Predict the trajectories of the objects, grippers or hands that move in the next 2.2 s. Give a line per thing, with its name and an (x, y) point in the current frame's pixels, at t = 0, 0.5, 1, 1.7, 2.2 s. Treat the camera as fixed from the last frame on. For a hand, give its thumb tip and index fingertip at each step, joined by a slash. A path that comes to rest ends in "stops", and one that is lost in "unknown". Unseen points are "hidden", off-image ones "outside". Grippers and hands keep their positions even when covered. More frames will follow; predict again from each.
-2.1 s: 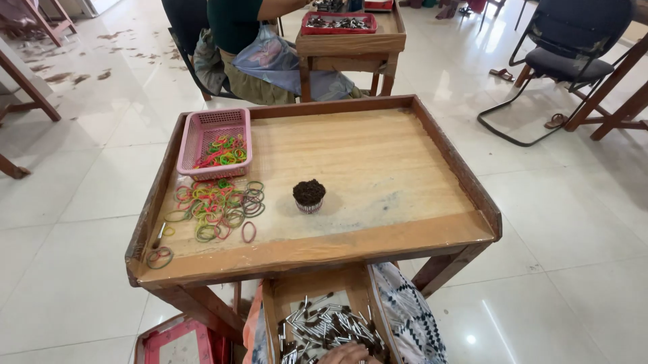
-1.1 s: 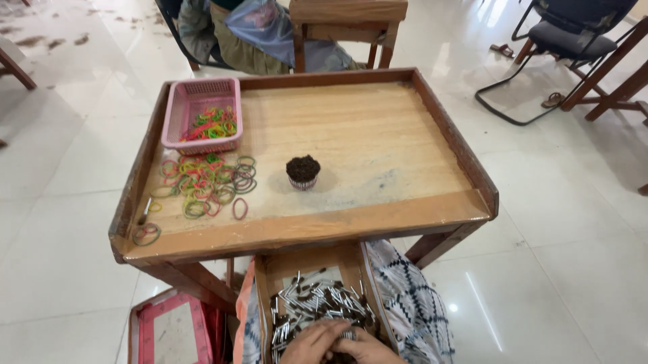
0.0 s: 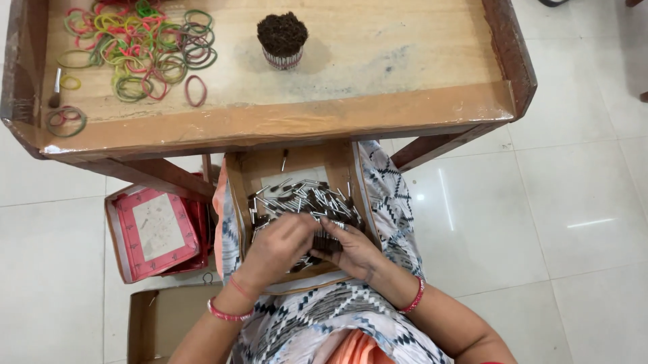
bundle of brush heads with silver ferrules: (327, 236) (340, 233) (346, 229) (350, 232) (337, 226)
left hand: (306, 233)/(308, 220) (282, 197)/(286, 185) (309, 228)/(309, 214) (305, 221)/(316, 205) (321, 243)/(328, 229)
right hand: (326, 223)/(315, 228) (330, 232)/(324, 226) (337, 227)/(330, 224) (341, 231)/(334, 225) (332, 218)/(322, 219)

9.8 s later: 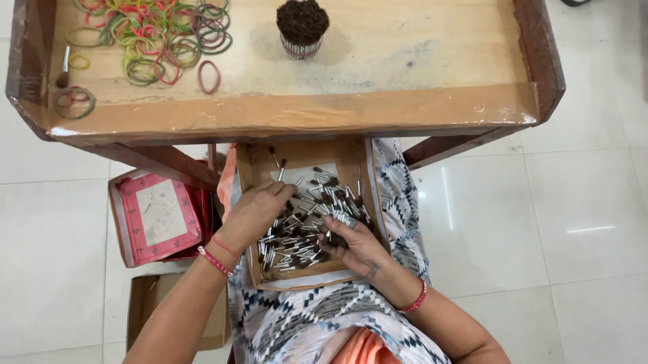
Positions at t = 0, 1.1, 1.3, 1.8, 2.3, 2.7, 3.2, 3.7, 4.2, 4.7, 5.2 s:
bundle of brush heads with silver ferrules: (340, 224) (338, 221) (339, 223) (344, 218) (341, 220) (342, 220) (345, 233) (356, 223) (352, 219) (361, 209) (357, 210)
left hand: (275, 206)/(290, 192) (276, 205)/(272, 195) (289, 201)/(285, 190) (337, 249)/(326, 206) (327, 219)/(338, 196) (323, 216)/(337, 187) (346, 258)/(355, 209) (333, 181)/(342, 166) (338, 208)/(344, 195) (329, 220)/(326, 211) (341, 222)/(332, 214)
right hand: (330, 219)/(322, 222) (329, 224)/(324, 219) (330, 220)/(322, 222) (334, 222)/(328, 216) (325, 234)/(322, 220) (324, 235)/(321, 221) (332, 236)/(325, 221) (349, 218)/(343, 217) (355, 209)/(342, 213) (352, 211)/(348, 197) (346, 214)/(344, 203)

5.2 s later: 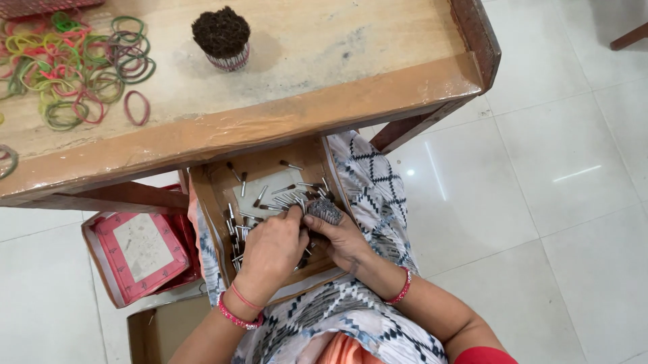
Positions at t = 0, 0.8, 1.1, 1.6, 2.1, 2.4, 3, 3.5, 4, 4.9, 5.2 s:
bundle of brush heads with silver ferrules: (322, 214) (325, 214) (318, 222) (319, 216) (320, 218) (318, 237) (327, 230) (324, 225) (324, 230) (320, 220) (314, 221)
left hand: (304, 231)/(293, 225) (294, 232)/(291, 221) (296, 223)/(293, 207) (318, 257)/(309, 200) (309, 241)/(299, 221) (317, 263)/(326, 216) (315, 186)/(322, 173) (284, 215)/(291, 201) (301, 240)/(306, 225) (250, 206)/(245, 193) (282, 231)/(284, 221)
right hand: (310, 220)/(308, 210) (316, 213)/(311, 207) (306, 228)/(298, 221) (311, 217)/(302, 215) (312, 216)/(304, 207) (304, 246)/(296, 230) (317, 231)/(312, 232) (318, 224)/(311, 220) (318, 221)/(307, 224) (309, 225)/(306, 218) (303, 226)/(301, 215)

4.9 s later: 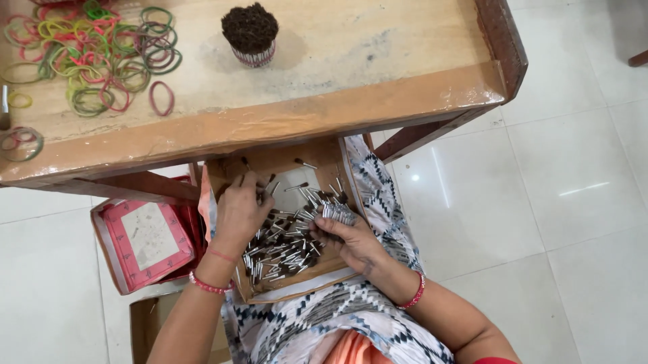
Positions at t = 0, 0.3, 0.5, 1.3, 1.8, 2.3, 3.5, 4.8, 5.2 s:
bundle of brush heads with silver ferrules: (334, 217) (328, 217) (328, 218) (328, 223) (319, 222) (323, 227) (321, 226) (324, 223) (324, 215)
left hand: (264, 198)/(260, 185) (297, 226)/(299, 216) (280, 200)/(276, 190) (261, 230)/(272, 214) (272, 227)/(269, 214) (248, 220)/(245, 208) (254, 207)/(249, 202) (252, 181)/(246, 172) (293, 215)/(289, 199)
right hand: (323, 221)/(320, 215) (317, 222)/(315, 211) (317, 226)/(312, 219) (317, 224)/(312, 221) (311, 226)/(303, 225) (312, 228)/(310, 223) (312, 230)/(306, 224) (314, 226)/(309, 223) (316, 218)/(313, 212)

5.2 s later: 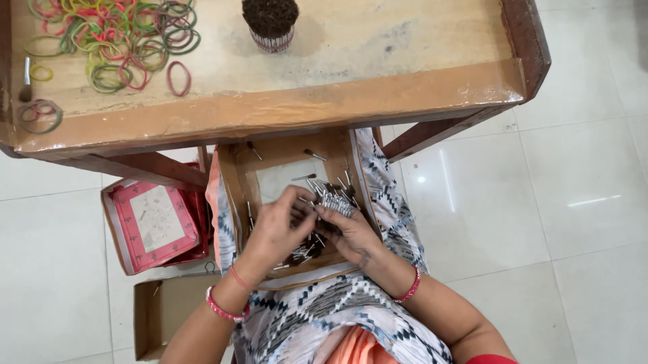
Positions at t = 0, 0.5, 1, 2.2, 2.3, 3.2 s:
bundle of brush heads with silver ferrules: (333, 208) (338, 204) (350, 204) (333, 241) (329, 250) (330, 224)
left hand: (303, 206)/(300, 190) (303, 197)/(301, 182) (318, 180)/(319, 167) (337, 259)/(346, 220) (333, 260)/(337, 220) (290, 223)/(293, 215)
right hand: (325, 211)/(322, 205) (331, 206)/(329, 198) (341, 201)/(337, 195) (321, 236)/(314, 218) (321, 242)/(312, 224) (319, 229)/(313, 221)

